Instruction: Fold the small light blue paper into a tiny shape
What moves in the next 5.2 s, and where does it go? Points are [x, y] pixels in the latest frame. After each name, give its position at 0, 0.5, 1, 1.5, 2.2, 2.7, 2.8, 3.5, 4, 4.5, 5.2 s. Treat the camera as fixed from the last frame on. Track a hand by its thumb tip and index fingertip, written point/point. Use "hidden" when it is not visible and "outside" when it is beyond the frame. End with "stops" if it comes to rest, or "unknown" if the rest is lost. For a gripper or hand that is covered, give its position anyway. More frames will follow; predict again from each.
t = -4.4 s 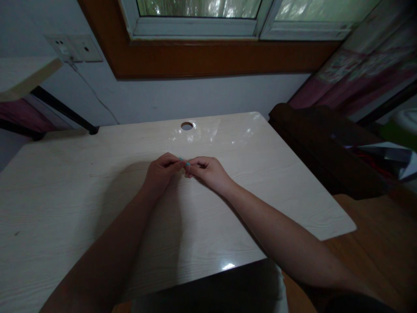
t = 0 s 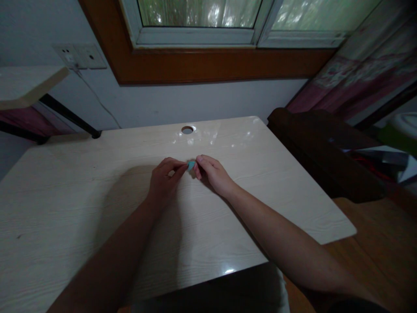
right hand: [198, 156]/[196, 171] [193, 163]/[193, 165] [190, 165]/[192, 168] [193, 163]/[193, 168] [193, 163]/[192, 168] [191, 166]/[192, 173] [191, 166]/[192, 173] [192, 166]/[192, 164] [190, 170]/[187, 165] [191, 170]/[189, 167] [193, 171]/[194, 167]

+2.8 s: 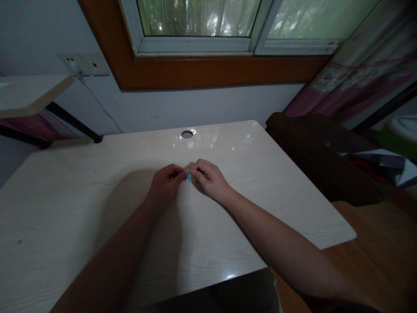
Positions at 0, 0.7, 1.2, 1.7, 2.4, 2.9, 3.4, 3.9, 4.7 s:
left hand: [187, 173]/[185, 176] [186, 173]/[186, 172] [187, 174]/[184, 170] [189, 176]/[184, 172] [189, 176]/[185, 171] [189, 175]/[184, 166] [187, 173]/[183, 169] [187, 174]/[184, 174] [182, 170]/[179, 174]
right hand: [191, 170]/[192, 177] [192, 171]/[192, 168] [191, 174]/[188, 169] [191, 175]/[189, 171] [193, 175]/[194, 171] [192, 175]/[193, 171] [193, 171]/[194, 170] [191, 173]/[190, 171] [192, 171]/[193, 174]

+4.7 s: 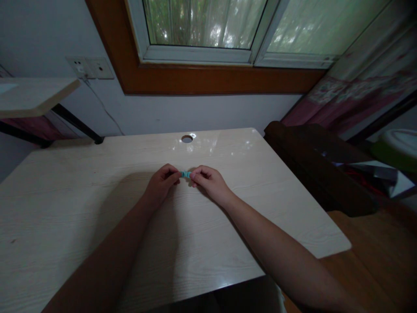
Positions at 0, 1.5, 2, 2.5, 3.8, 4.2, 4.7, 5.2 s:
small light blue folded paper: [186, 175] [186, 174] [187, 177] [187, 179] [187, 180] [187, 181] [187, 184] [187, 185]
left hand: [181, 174]/[178, 178] [185, 179]/[184, 170] [185, 181]/[186, 176] [184, 183]/[186, 179] [185, 182]/[185, 173] stops
right hand: [190, 175]/[192, 178] [192, 174]/[193, 177] [192, 175]/[193, 179] [191, 178]/[192, 182] [189, 180]/[191, 184] [189, 181]/[191, 186] stops

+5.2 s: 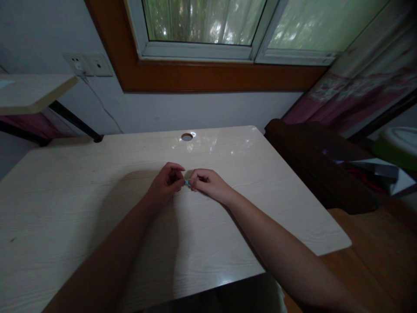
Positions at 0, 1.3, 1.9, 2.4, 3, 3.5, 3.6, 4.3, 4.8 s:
small light blue folded paper: [187, 183] [191, 171] [190, 173] stops
left hand: [186, 181]/[183, 172] [188, 179]/[186, 177] [185, 174]/[182, 171] [183, 173]/[181, 168] [185, 175]/[186, 175] [186, 176]/[185, 176] [185, 175]/[185, 176] stops
right hand: [189, 183]/[192, 187] [195, 170]/[195, 177] [194, 172]/[193, 176] [192, 174]/[194, 177] [192, 173]/[193, 175] [189, 173]/[192, 174] [188, 175]/[191, 175] [189, 175]/[190, 176] [191, 174]/[188, 173]

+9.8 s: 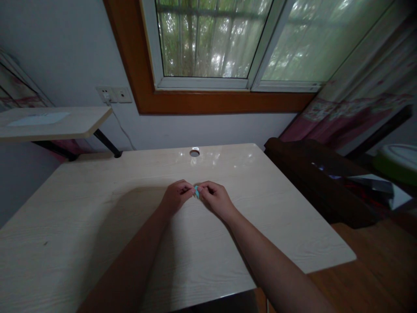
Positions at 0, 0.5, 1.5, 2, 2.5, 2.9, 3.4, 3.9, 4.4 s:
right hand: [199, 189]/[198, 192] [203, 183]/[201, 186] [201, 186]/[200, 189] [198, 192]/[197, 182] [201, 186]/[201, 185] stops

